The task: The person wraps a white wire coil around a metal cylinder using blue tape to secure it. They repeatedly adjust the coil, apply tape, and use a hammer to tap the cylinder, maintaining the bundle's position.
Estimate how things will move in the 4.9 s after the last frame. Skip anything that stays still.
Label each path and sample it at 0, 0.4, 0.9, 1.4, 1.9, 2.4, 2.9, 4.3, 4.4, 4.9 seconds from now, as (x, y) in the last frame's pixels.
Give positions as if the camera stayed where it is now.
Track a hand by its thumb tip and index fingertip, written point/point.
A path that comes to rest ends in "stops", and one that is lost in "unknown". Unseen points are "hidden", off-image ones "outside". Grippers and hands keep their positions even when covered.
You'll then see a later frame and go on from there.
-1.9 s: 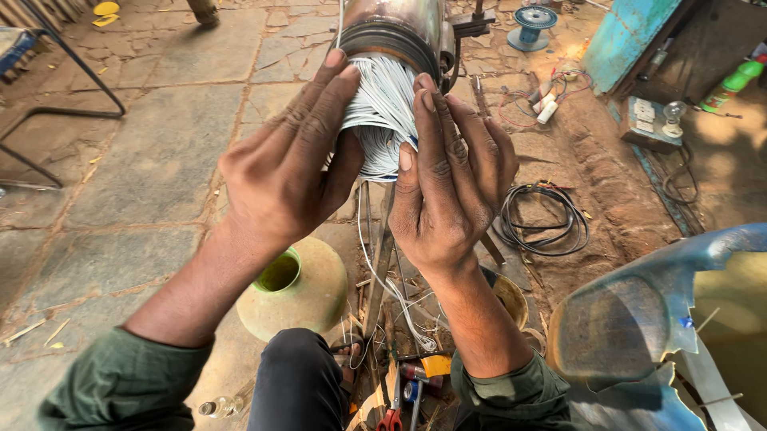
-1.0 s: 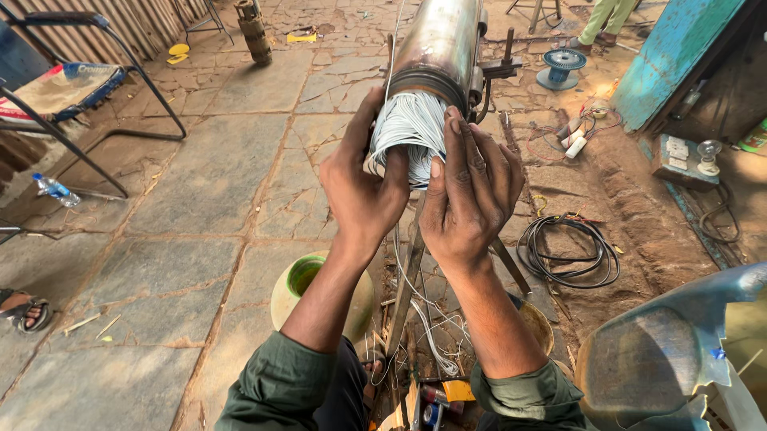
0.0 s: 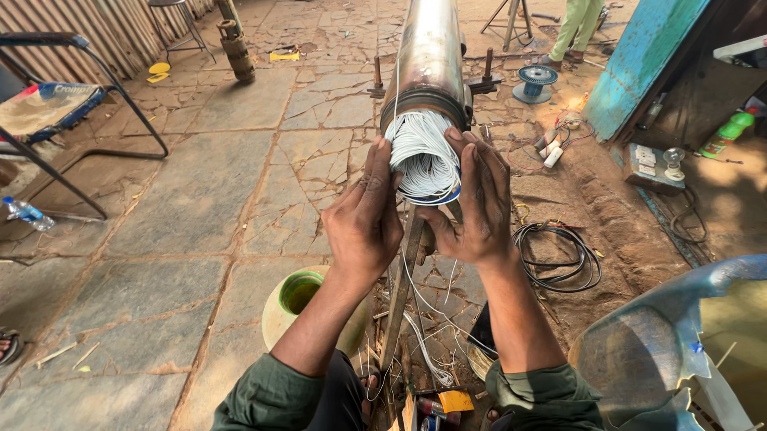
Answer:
white wire coil: (423, 156) (428, 161) (428, 162) (433, 173) (443, 177) (461, 180) (461, 183) (469, 173) (472, 170) (479, 164)
left hand: (391, 179)/(385, 138) (400, 187)/(396, 148) (397, 204)/(389, 136) (440, 233)/(457, 130) (459, 203)/(459, 144) (478, 209)/(486, 148) (475, 219)/(490, 145) (454, 223)/(483, 135) (452, 210)/(486, 133) (448, 212)/(479, 138)
right hand: (420, 204)/(469, 143) (411, 211)/(471, 148) (412, 205)/(469, 145) (434, 204)/(469, 145) (470, 192)/(490, 172) (496, 189)/(510, 172) (489, 183)/(505, 166) (460, 225)/(465, 190) (463, 219)/(484, 199) (452, 210)/(467, 204)

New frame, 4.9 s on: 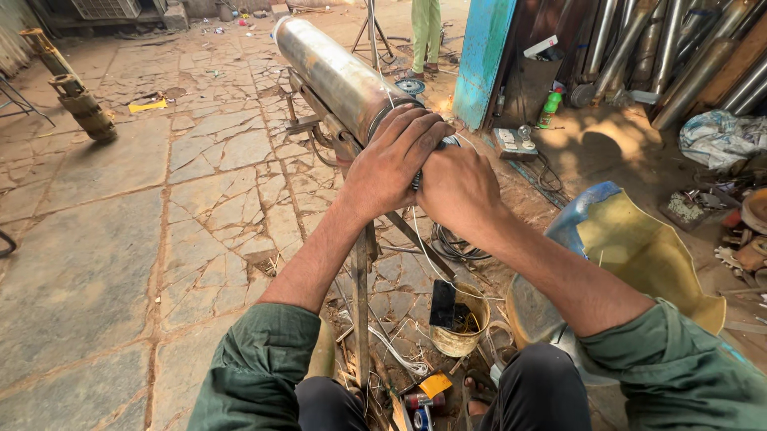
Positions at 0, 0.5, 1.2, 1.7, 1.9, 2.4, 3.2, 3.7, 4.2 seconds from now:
white wire coil: (441, 146) (433, 155) (431, 158) (437, 153) (438, 144) (420, 141) (418, 138) (420, 143) (413, 141)
left hand: (427, 188)/(446, 124) (421, 189)/(439, 124) (418, 196)/(436, 128) (441, 184)/(460, 124) (448, 179)/(458, 120) (401, 180)/(389, 165) (404, 171)/(394, 154) (401, 175)/(392, 160) (398, 176)/(386, 159)
right hand: (427, 188)/(436, 180) (436, 189)/(445, 184) (427, 187)/(426, 182) (463, 161)/(473, 143) (461, 153)/(472, 139) (449, 157)/(461, 134) (421, 182)/(453, 125) (414, 186)/(454, 123) (412, 182)/(444, 124)

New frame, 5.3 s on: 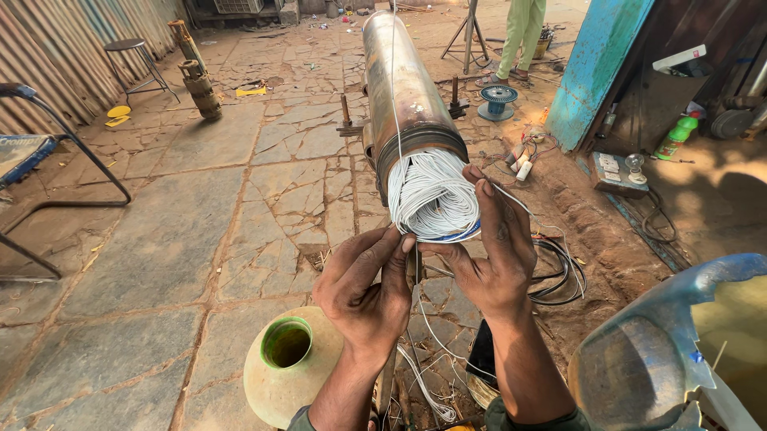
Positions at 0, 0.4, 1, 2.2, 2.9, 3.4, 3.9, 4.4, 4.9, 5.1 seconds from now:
white wire coil: (434, 196) (430, 198) (429, 191) (439, 193) (415, 202) (408, 200) (406, 202) (423, 201) (432, 196) (428, 195)
left hand: (409, 237)/(397, 229) (404, 240)/(392, 238) (400, 235)/(390, 235) (390, 236)/(425, 204) (387, 240)/(377, 234) (384, 239)/(371, 229) (376, 246)/(365, 229) (396, 241)/(386, 234) (405, 239)/(391, 215) (397, 235)/(389, 216)
right hand: (421, 244)/(485, 181) (420, 245)/(474, 186) (417, 246)/(477, 182) (419, 242)/(475, 178) (417, 244)/(474, 189) (436, 239)/(463, 217) (441, 237)/(461, 217) (462, 237)/(481, 222) (476, 230)/(498, 211) (472, 227)/(490, 209)

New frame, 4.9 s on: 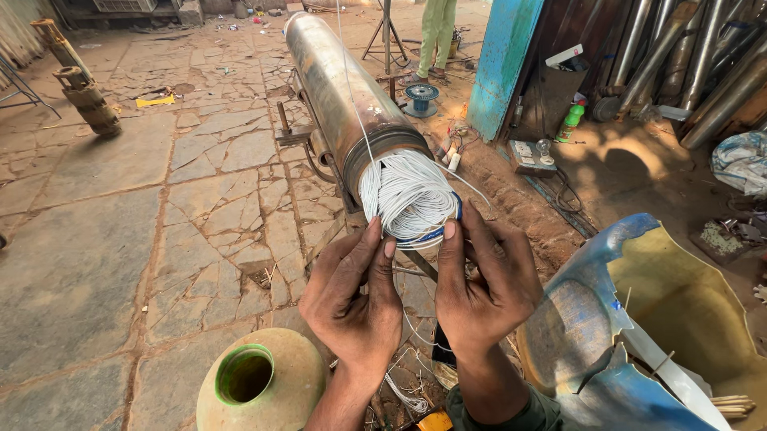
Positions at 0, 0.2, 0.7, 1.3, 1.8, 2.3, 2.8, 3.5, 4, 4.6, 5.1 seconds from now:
left hand: (387, 245)/(372, 222) (377, 241)/(369, 223) (388, 244)/(377, 231) (391, 250)/(381, 235) (388, 249)/(374, 227) (393, 255)/(379, 247) (390, 247)/(375, 237) (379, 245)/(365, 234) (383, 242)/(373, 223) (381, 244)/(356, 220) (377, 238)/(362, 222)
right hand: (451, 227)/(471, 206) (447, 224)/(464, 205) (456, 241)/(474, 210) (468, 242)/(472, 206) (444, 237)/(467, 191) (440, 234)/(459, 197) (437, 235)/(458, 199) (409, 247)/(446, 175) (400, 251)/(446, 182) (439, 225)/(463, 181) (445, 222)/(451, 183)

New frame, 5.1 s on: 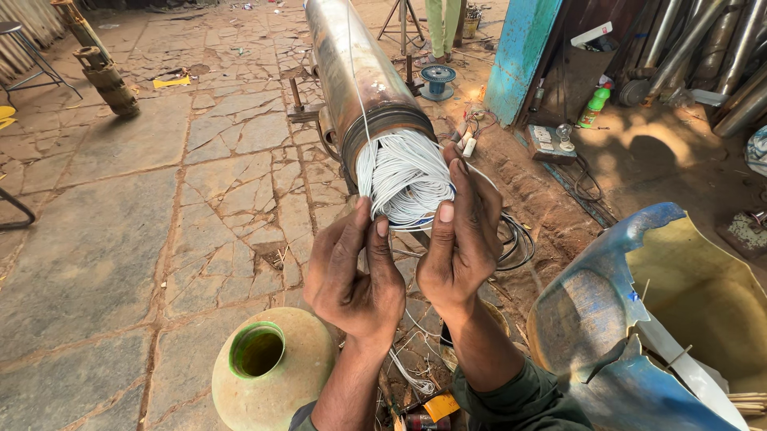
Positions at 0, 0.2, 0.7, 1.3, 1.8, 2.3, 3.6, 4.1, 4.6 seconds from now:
white wire coil: (405, 178) (402, 176) (402, 178) (408, 185) (438, 210) (454, 200) (425, 205) stops
left hand: (377, 220)/(360, 202) (374, 217)/(362, 200) (397, 225)/(349, 200) (398, 215)/(363, 166) (439, 233)/(450, 140) (431, 224)/(442, 152) (310, 291)/(264, 275) outside outside
right hand: (450, 203)/(458, 161) (443, 202)/(453, 159) (445, 204)/(455, 160) (446, 194)/(453, 152) (446, 211)/(453, 158) (454, 211)/(468, 184) (513, 258)/(513, 242) outside/(379, 425) outside

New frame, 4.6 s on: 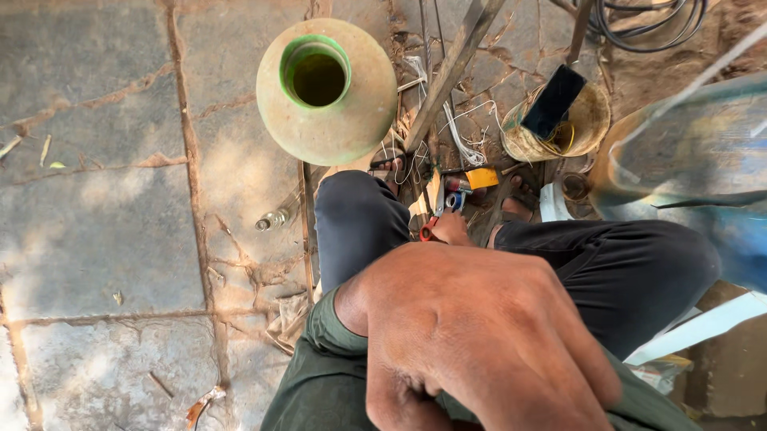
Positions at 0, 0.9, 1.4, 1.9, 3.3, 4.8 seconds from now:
red-headed hammer: (459, 190) (459, 190) (459, 190) (459, 190) hidden outside
wooden stick with green wrapping: hidden hidden (468, 161) (530, 128) outside hidden
left hand: (452, 378)/(500, 391) (477, 360)/(522, 375) (485, 81)/(469, 66) (433, 43)/(401, 120) outside outside
right hand: (432, 232)/(431, 224) (436, 217)/(441, 215) (465, 169)/(469, 166) (663, 207)/(647, 177) (526, 322)/(524, 294) outside

